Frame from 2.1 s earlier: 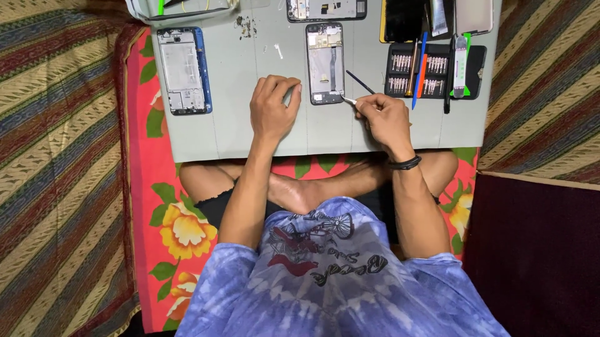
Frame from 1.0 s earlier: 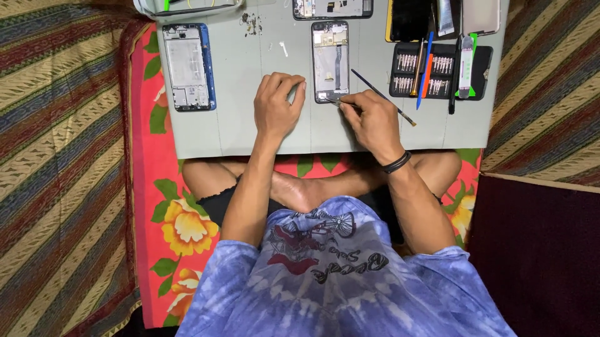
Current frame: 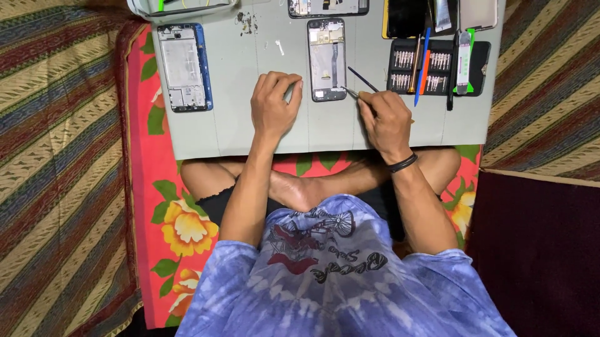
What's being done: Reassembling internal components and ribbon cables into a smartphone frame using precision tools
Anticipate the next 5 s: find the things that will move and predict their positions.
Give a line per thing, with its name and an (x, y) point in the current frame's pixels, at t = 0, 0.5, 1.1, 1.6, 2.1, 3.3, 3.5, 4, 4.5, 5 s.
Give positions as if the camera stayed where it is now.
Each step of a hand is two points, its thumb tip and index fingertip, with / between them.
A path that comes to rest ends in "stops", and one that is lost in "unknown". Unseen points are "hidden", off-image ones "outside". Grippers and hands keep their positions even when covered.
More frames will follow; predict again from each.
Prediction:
metal tweezers: (359, 98) (359, 99) (359, 98) (360, 99) (361, 101) (359, 98) (359, 98) (359, 98) (364, 84) (378, 87)
right hand: (362, 98)/(359, 96) (361, 98)/(359, 97) (361, 100)/(359, 98) (363, 100)/(362, 97) (360, 100)/(360, 99) (363, 98)/(361, 97) (361, 99)/(360, 98) (362, 99)/(360, 99) (365, 82)/(365, 79) (374, 86)/(379, 84)

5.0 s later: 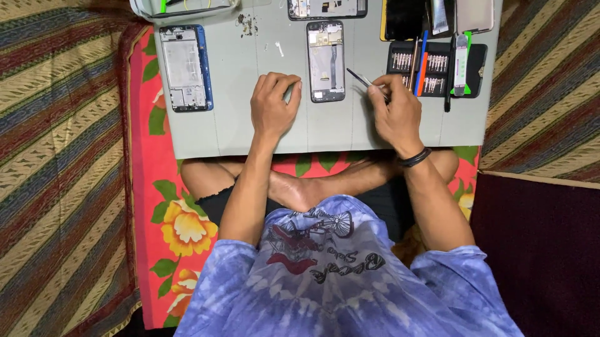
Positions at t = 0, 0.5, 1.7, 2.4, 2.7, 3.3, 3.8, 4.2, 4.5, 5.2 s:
metal tweezers: (377, 88) (361, 95) (360, 95) (361, 87) (359, 85) (358, 86) (357, 86) (357, 86) (357, 86) (355, 99)
right hand: (373, 88)/(378, 85) (361, 94)/(362, 96) (358, 93)/(361, 96) (358, 86)/(360, 86) (357, 85)/(358, 82) (357, 85)/(359, 83) (358, 86)/(358, 83) (357, 86)/(358, 84) (357, 86)/(357, 85) (355, 99)/(355, 95)

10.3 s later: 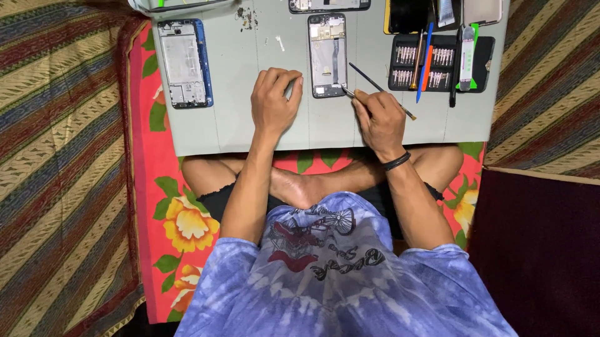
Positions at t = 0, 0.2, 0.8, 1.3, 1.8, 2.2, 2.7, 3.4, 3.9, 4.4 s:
metal tweezers: (355, 97) (355, 98) (356, 98) (357, 98) (357, 98) (358, 98) (360, 97) (360, 97) (361, 98) (387, 76)
right hand: (356, 98)/(356, 95) (356, 98)/(356, 94) (357, 98)/(356, 94) (357, 98)/(356, 94) (357, 98)/(356, 94) (357, 98)/(356, 94) (360, 97)/(358, 94) (361, 97)/(361, 93) (361, 97)/(361, 92) (385, 76)/(387, 71)

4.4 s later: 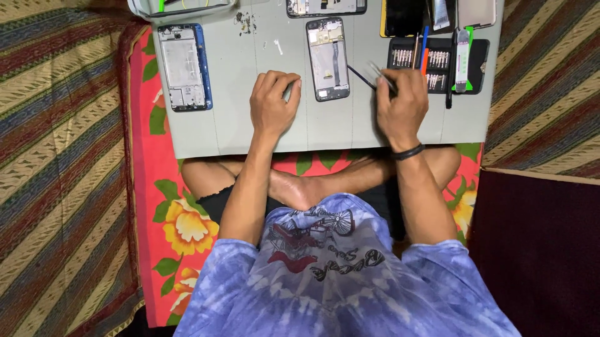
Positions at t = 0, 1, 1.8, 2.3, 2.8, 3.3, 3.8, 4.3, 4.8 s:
metal tweezers: (383, 78) (361, 57) stops
gold precision screwdriver: (415, 53) (415, 53) (389, 70) (373, 80) (332, 108) (362, 91) stops
left hand: (298, 80)/(298, 80) (295, 82)/(296, 80) (296, 82)/(295, 82) (304, 85)/(299, 81) (323, 110)/(319, 102) (324, 102)/(319, 91) stops
right hand: (381, 78)/(383, 73) (407, 75)/(418, 78) (383, 78)/(385, 73) (385, 76)/(378, 75) (329, 113)/(329, 107) (361, 90)/(367, 88) (360, 94)/(362, 90) stops

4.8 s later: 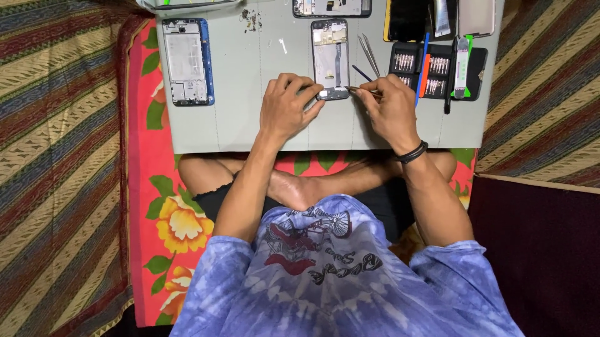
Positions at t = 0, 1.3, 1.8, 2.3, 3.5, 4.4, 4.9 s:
gold precision screwdriver: (367, 92) (349, 86) hidden hidden hidden hidden hidden
right hand: (361, 92)/(364, 89) (358, 81)/(362, 79) (354, 74)/(362, 76) (357, 74)/(359, 74) (361, 73)/(370, 78) (356, 70)/(359, 68) (360, 72)/(366, 76)

